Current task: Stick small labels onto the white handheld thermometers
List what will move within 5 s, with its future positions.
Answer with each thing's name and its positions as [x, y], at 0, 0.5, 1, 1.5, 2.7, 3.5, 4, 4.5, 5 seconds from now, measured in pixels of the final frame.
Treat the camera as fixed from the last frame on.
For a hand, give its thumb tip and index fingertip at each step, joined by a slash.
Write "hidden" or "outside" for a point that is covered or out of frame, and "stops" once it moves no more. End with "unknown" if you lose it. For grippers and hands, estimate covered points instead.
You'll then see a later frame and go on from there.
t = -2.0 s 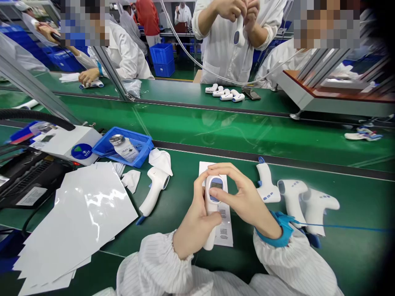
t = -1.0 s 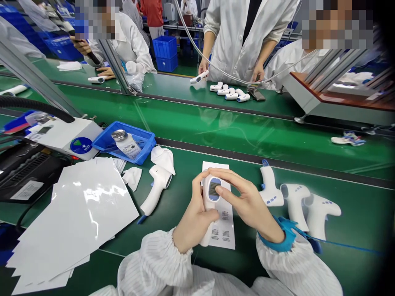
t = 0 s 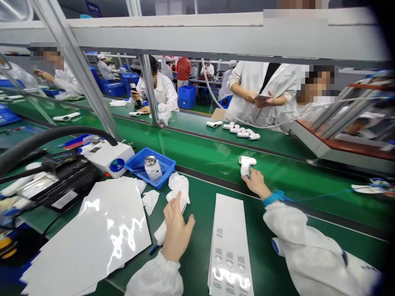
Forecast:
white handheld thermometer: [279, 247] [296, 241] [268, 210] [216, 219] [225, 219] [237, 234] stops
left hand: [190, 213]/[181, 192] [202, 212]/[196, 196] [239, 230]/[217, 201] [219, 213]/[205, 192] [228, 220]/[219, 197] [235, 241]/[228, 210] [234, 240]/[227, 210] [234, 242]/[228, 211] [232, 234]/[227, 211]
right hand: [243, 175]/[243, 170] [302, 221]/[273, 211] [259, 224]/[257, 222] [228, 269]/[221, 258] [234, 255]/[238, 259] [238, 220]/[238, 224] stops

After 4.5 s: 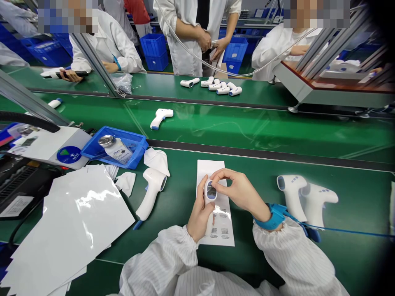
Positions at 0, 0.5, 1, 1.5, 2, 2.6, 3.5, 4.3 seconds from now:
white handheld thermometer: [210, 198] [210, 198] [209, 199] [209, 199] [208, 202] [209, 194] [211, 207] [206, 137]
left hand: [212, 202]/[206, 176] [210, 196]/[206, 176] [209, 196]/[206, 177] [210, 196]/[206, 178] [210, 191]/[208, 179] [209, 185]/[208, 176] [219, 212]/[209, 178] [202, 184]/[193, 165]
right hand: [215, 183]/[214, 185] [215, 183]/[214, 186] [213, 182]/[212, 186] [212, 182]/[211, 185] [209, 182]/[210, 181] [218, 187]/[220, 192] [213, 185]/[208, 182] [203, 151]/[205, 146]

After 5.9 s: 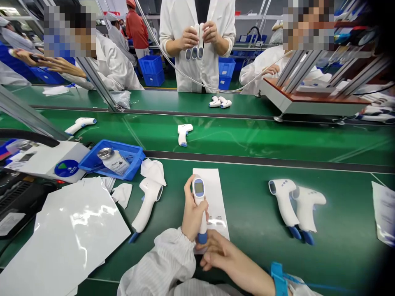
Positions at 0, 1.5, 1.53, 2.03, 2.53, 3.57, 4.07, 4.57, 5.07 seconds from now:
white handheld thermometer: [200, 204] outside outside [137, 228] [204, 205] stops
left hand: [209, 201]/[194, 176] outside outside [146, 229]/[122, 207] [209, 197]/[199, 181] [211, 199]/[202, 180] [211, 200]/[202, 180] unknown

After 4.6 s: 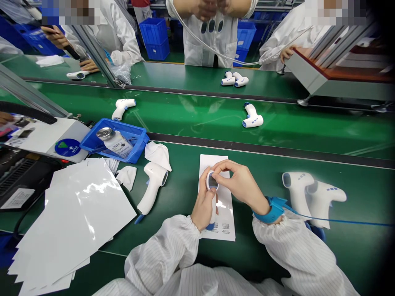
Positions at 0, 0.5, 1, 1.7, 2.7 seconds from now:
white handheld thermometer: [212, 193] [212, 192] [211, 194] [205, 184] [244, 109]
white handheld thermometer: [252, 117] [252, 117] [252, 117] [252, 117] [203, 114]
right hand: [216, 175]/[216, 177] [215, 174]/[215, 175] [211, 186]/[208, 170] [207, 200]/[208, 183] [207, 115]/[209, 111]

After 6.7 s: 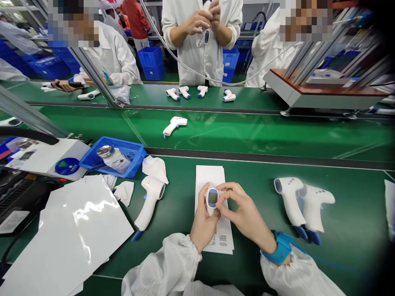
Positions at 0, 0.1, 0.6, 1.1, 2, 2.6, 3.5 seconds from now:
white handheld thermometer: [212, 203] [211, 204] [212, 204] [212, 204] [211, 207] [209, 209] [203, 213]
left hand: [221, 206]/[209, 185] [221, 206]/[209, 184] [218, 209]/[209, 184] [218, 210]/[209, 184] [211, 202]/[207, 185] [208, 191]/[209, 185] [205, 192]/[205, 183]
right hand: [221, 203]/[220, 207] [219, 197]/[218, 201] [216, 192]/[216, 194] [215, 190]/[215, 193] [214, 189]/[214, 193] [217, 183]/[216, 187] [214, 195]/[218, 192]

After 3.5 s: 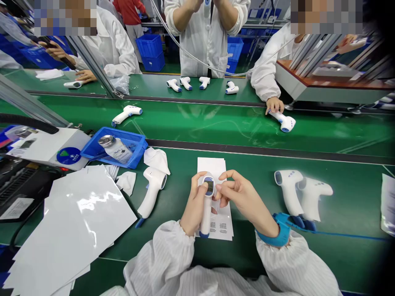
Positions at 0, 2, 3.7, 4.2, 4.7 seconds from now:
white handheld thermometer: [207, 200] [162, 117] stops
white handheld thermometer: [284, 121] [251, 120] outside outside [76, 249]
left hand: [207, 182]/[207, 174] [201, 185]/[204, 173] outside outside [106, 218]/[76, 207]
right hand: [216, 184]/[220, 181] [249, 118]/[255, 114] unknown

